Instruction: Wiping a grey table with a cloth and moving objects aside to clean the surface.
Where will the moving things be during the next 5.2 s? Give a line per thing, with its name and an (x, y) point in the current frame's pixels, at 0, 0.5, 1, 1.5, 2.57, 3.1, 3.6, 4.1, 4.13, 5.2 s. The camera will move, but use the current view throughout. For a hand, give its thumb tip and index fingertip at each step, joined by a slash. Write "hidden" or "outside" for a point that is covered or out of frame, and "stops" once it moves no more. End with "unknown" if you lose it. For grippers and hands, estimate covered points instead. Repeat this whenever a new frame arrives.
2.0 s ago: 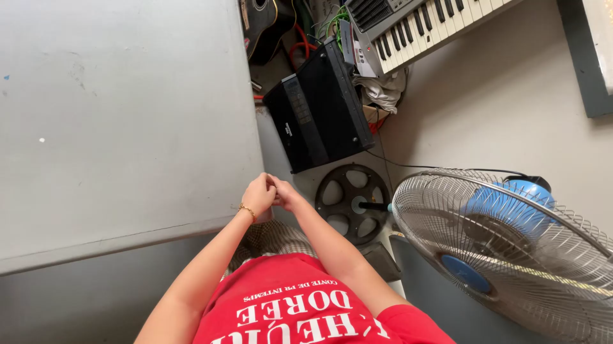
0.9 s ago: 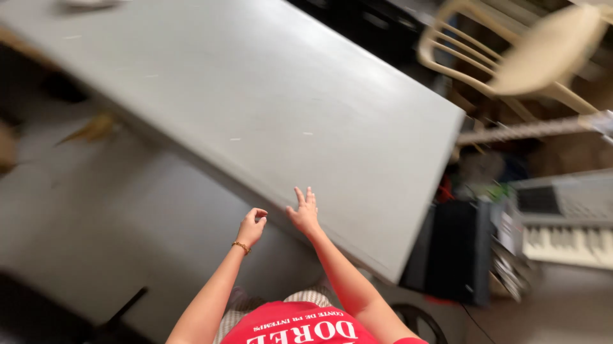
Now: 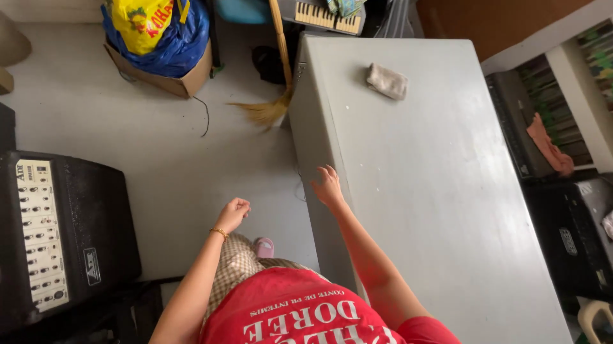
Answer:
folded grey-beige cleaning cloth: (387, 81) (387, 81) (387, 81) (387, 81) (387, 81) (387, 81) (334, 104) (308, 22) (308, 20) (384, 60)
left hand: (248, 205)/(249, 205) (262, 100)/(261, 101) (321, 46)/(315, 53) (327, 40)/(322, 51) (297, 66)/(290, 75) (307, 69)/(311, 63) (332, 95)/(329, 100) (309, 19)/(313, 28) (309, 18)/(313, 28) (386, 53)/(387, 50)
right hand: (312, 182)/(318, 167) (313, 91)/(312, 88) (328, 34)/(332, 43) (329, 46)/(331, 52) (299, 55)/(304, 60) (311, 58)/(318, 50) (337, 104)/(338, 112) (317, 29)/(320, 34) (316, 28)/(319, 33) (384, 38)/(385, 36)

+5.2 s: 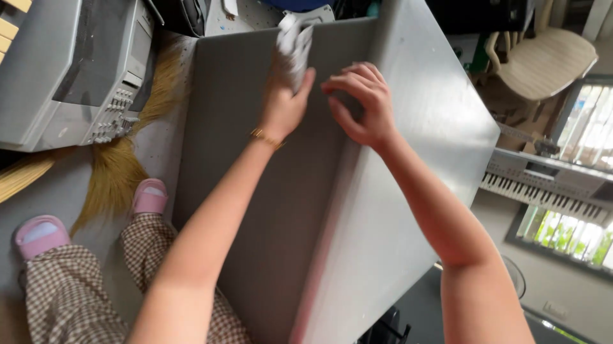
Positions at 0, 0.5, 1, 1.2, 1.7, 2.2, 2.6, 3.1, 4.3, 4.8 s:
folded grey-beige cleaning cloth: (294, 53) (335, 69) (235, 106) (293, 74) (234, 147) (175, 86) (120, 100) (310, 90) (205, 147) (199, 104)
left hand: (313, 73)/(298, 42) (354, 110)/(360, 66) (244, 108)/(234, 102) (314, 94)/(301, 66) (257, 152)/(239, 147) (188, 115)/(206, 111) (106, 125)/(135, 122) (174, 157)/(179, 151) (166, 141)/(168, 136) (167, 130)/(171, 125)
right hand: (328, 106)/(323, 90) (349, 88)/(346, 82) (349, 99)/(350, 97) (354, 92)/(354, 90) (357, 94)/(361, 96) (201, 149)/(178, 106) (182, 153)/(165, 105) (294, 95)/(297, 64) (192, 152)/(195, 142) (201, 117)/(192, 100)

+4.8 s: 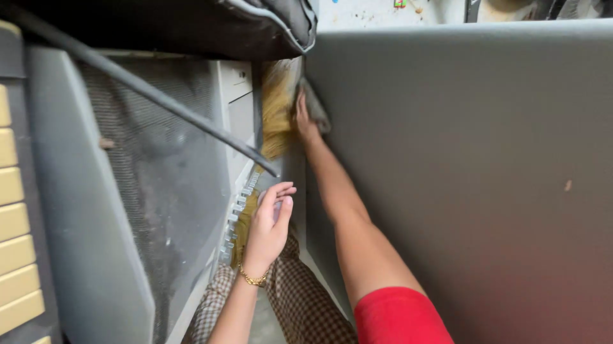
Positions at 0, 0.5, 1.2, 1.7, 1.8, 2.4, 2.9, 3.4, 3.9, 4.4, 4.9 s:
folded grey-beige cleaning cloth: (314, 107) (317, 122) (349, 105) (320, 233) (325, 166) (327, 254) (344, 254) (372, 253) outside outside outside
left hand: (288, 198)/(290, 185) (280, 219)/(281, 205) (263, 276)/(264, 264) (275, 306)/(277, 291) (278, 313)/(281, 297) outside outside outside outside outside outside
right hand: (316, 116)/(303, 96) (304, 133)/(307, 116) (319, 121)/(316, 109) (311, 233)/(310, 223) (313, 163)/(313, 152) (316, 257)/(315, 243) (405, 164)/(407, 156) (373, 259)/(376, 238) outside/(363, 338) outside outside

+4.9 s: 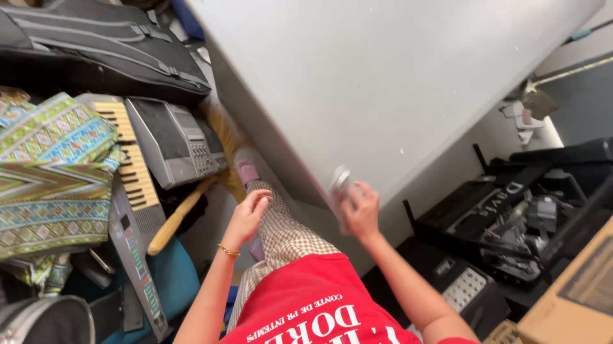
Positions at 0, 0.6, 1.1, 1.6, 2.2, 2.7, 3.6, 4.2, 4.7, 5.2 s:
folded grey-beige cleaning cloth: (343, 194) outside outside (309, 103) (380, 204) (400, 231) (462, 159) (562, 128) (611, 49) (603, 7)
left hand: (265, 200)/(268, 194) (185, 132)/(187, 129) (220, 94)/(221, 94) (290, 81)/(292, 77) (327, 235)/(328, 230) (375, 224)/(372, 223) (450, 152)/(441, 147) (569, 118)/(560, 115) (609, 42)/(603, 41) outside
right hand: (344, 202)/(347, 189) outside outside (311, 128)/(305, 98) (375, 202)/(394, 198) (407, 233)/(392, 224) (484, 162)/(466, 153) (574, 129)/(557, 124) outside/(604, 50) outside/(598, 6)

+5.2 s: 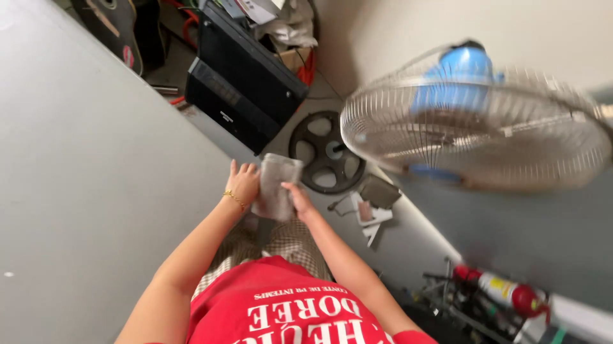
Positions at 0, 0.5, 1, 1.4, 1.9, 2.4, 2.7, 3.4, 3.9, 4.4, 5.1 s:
folded grey-beige cleaning cloth: (277, 186) (258, 178) (274, 203) (261, 171) (139, 137) (20, 55) outside outside outside outside outside
left hand: (256, 176)/(256, 169) (246, 171)/(243, 175) (263, 196)/(258, 197) (249, 186)/(248, 181) (186, 158)/(164, 151) (90, 108)/(73, 104) outside outside outside outside outside
right hand: (285, 180)/(278, 179) (262, 170)/(247, 181) (280, 192)/(262, 199) (259, 163)/(254, 178) (160, 137)/(133, 117) (50, 68)/(0, 37) outside outside outside outside outside

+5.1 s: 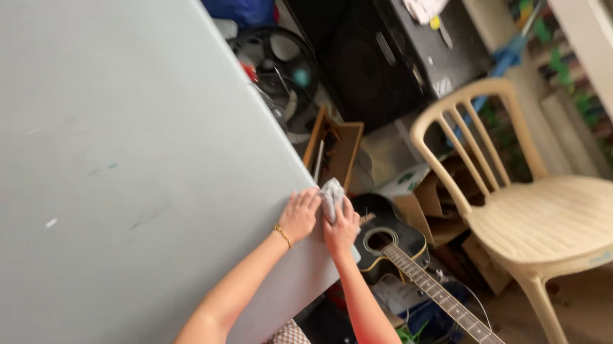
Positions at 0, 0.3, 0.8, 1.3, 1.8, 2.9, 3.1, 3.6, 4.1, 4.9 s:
folded grey-beige cleaning cloth: (332, 200) (254, 303) outside (96, 283) (367, 271) outside outside hidden hidden hidden
left hand: (313, 213)/(318, 197) (179, 319)/(181, 304) outside outside outside outside outside unknown
right hand: (326, 216)/(335, 199) (255, 324)/(261, 296) outside (84, 327)/(67, 295) (364, 268)/(374, 254) outside outside unknown

